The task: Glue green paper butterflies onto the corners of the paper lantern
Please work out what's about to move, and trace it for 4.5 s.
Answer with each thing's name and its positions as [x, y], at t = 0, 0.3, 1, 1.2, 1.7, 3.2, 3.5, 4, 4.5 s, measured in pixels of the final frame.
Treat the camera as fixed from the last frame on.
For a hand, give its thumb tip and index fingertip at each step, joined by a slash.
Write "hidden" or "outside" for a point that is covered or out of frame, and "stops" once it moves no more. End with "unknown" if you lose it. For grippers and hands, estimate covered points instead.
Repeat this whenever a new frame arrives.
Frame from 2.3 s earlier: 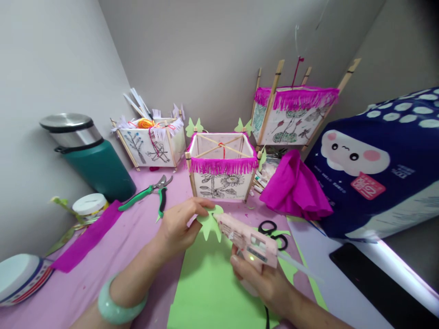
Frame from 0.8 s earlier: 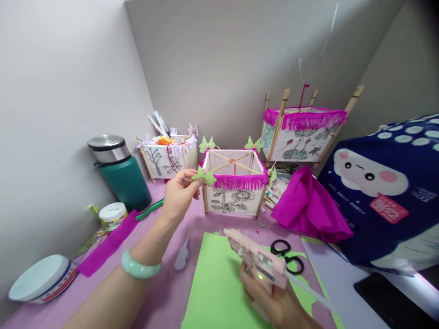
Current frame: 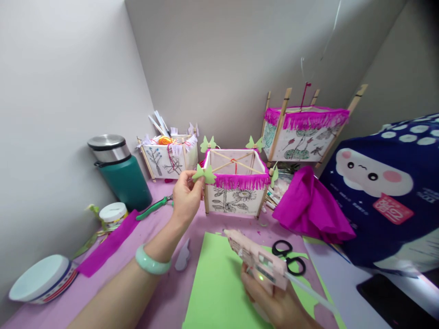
pink hot glue gun: [261, 261] [261, 261] [260, 261] [260, 261] [260, 261] [263, 243] [242, 249] [134, 247] [136, 245]
left hand: [205, 178]/[200, 178] [207, 178]/[200, 176] [209, 178]/[203, 175] [209, 177]/[203, 175] [207, 174]/[204, 175] [269, 295]/[257, 258] [233, 282]/[226, 255] [117, 271]/[117, 253] [196, 257]/[198, 250]
right hand: [245, 276]/[240, 287] [243, 276]/[240, 285] [243, 275]/[241, 287] [243, 275]/[242, 289] [243, 275]/[240, 285] [268, 250]/[243, 240] [238, 281]/[235, 300] [250, 258]/[245, 265] [290, 228]/[277, 232]

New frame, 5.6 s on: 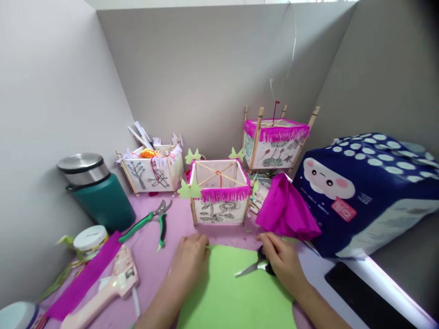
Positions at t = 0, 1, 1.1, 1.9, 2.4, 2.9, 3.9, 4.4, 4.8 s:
green paper butterfly: [189, 189] [189, 189] [189, 189] [183, 160] [175, 164] [179, 197] [184, 194] stops
pink-fringed paper lantern with green butterflies: [219, 195] [219, 195] [219, 195] [213, 185] [207, 185] [212, 197] [215, 197] stops
left hand: [202, 249]/[207, 250] [191, 218]/[186, 215] [193, 217]/[187, 210] [185, 202]/[185, 205] [182, 203]/[183, 204] [187, 222]/[190, 220] [190, 225]/[189, 226] stops
right hand: [261, 238]/[256, 243] [257, 246]/[254, 252] [256, 247]/[253, 253] [254, 219]/[250, 224] [235, 223]/[233, 222] [241, 225]/[238, 226] [254, 169]/[249, 171] [216, 181]/[223, 185] [224, 166]/[223, 169]

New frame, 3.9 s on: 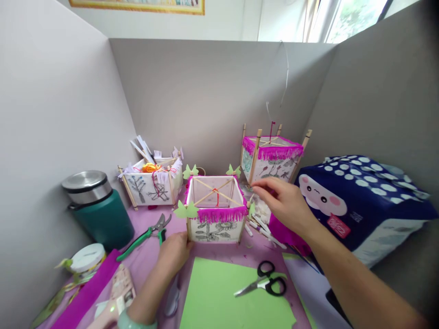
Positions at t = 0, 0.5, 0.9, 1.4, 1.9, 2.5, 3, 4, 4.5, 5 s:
left hand: [191, 241]/[190, 242] [191, 242]/[190, 240] [191, 242]/[191, 240] [191, 242]/[189, 241] [191, 241]/[190, 241] [184, 188]/[180, 194] [219, 175]/[218, 177] [213, 185]/[210, 186] [217, 185]/[216, 182] [221, 174]/[219, 177]
right hand: [255, 188]/[250, 189] [218, 197]/[224, 201] [225, 182]/[224, 185] [219, 188]/[217, 189] [233, 188]/[230, 191] [219, 174]/[215, 175] [216, 166]/[215, 166] [216, 177]/[217, 182] [217, 177]/[215, 180] [261, 186]/[259, 190]

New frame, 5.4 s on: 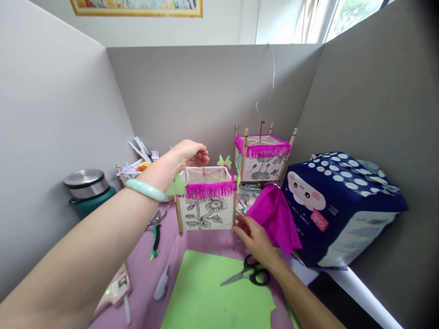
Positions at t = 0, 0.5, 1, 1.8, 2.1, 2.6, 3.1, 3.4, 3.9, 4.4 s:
green paper butterfly: [176, 186] [193, 183] [206, 180] [217, 192] [223, 204] [232, 198] [251, 134] [254, 116] [250, 179] [251, 194]
pink-fringed paper lantern with green butterflies: [206, 199] [211, 200] [209, 184] [199, 194] [204, 199] [208, 195] [217, 169] [212, 158] [209, 210] [210, 219]
left hand: [207, 152]/[208, 155] [212, 150]/[214, 153] [212, 140]/[210, 137] [205, 147]/[205, 146] [211, 153]/[212, 151] [217, 148]/[219, 144] [224, 100]/[229, 99] [215, 75]/[218, 79] [214, 156]/[215, 161] [214, 172]/[218, 169]
right hand: [237, 226]/[236, 219] [239, 226]/[237, 222] [238, 226]/[233, 225] [228, 230]/[223, 227] [226, 230]/[225, 228] [224, 236]/[224, 222] [241, 206]/[238, 205] [242, 196]/[238, 197] [240, 227]/[238, 233] [239, 226]/[237, 226]

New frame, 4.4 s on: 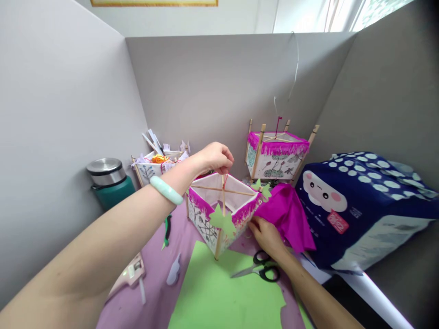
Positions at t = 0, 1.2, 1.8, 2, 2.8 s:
green paper butterfly: [264, 191] [244, 192] [246, 191] [250, 190] [261, 199]
pink-fringed paper lantern with green butterflies: [223, 213] [220, 197] [219, 195] [221, 195] [224, 203]
left hand: [230, 166]/[234, 163] [220, 161]/[223, 158] [193, 212]/[194, 211] [197, 210]/[199, 215] [196, 221]/[199, 228]
right hand: [250, 222]/[248, 222] [252, 218]/[254, 212] [237, 219]/[236, 218] [239, 217]/[239, 218] [242, 225]/[242, 227]

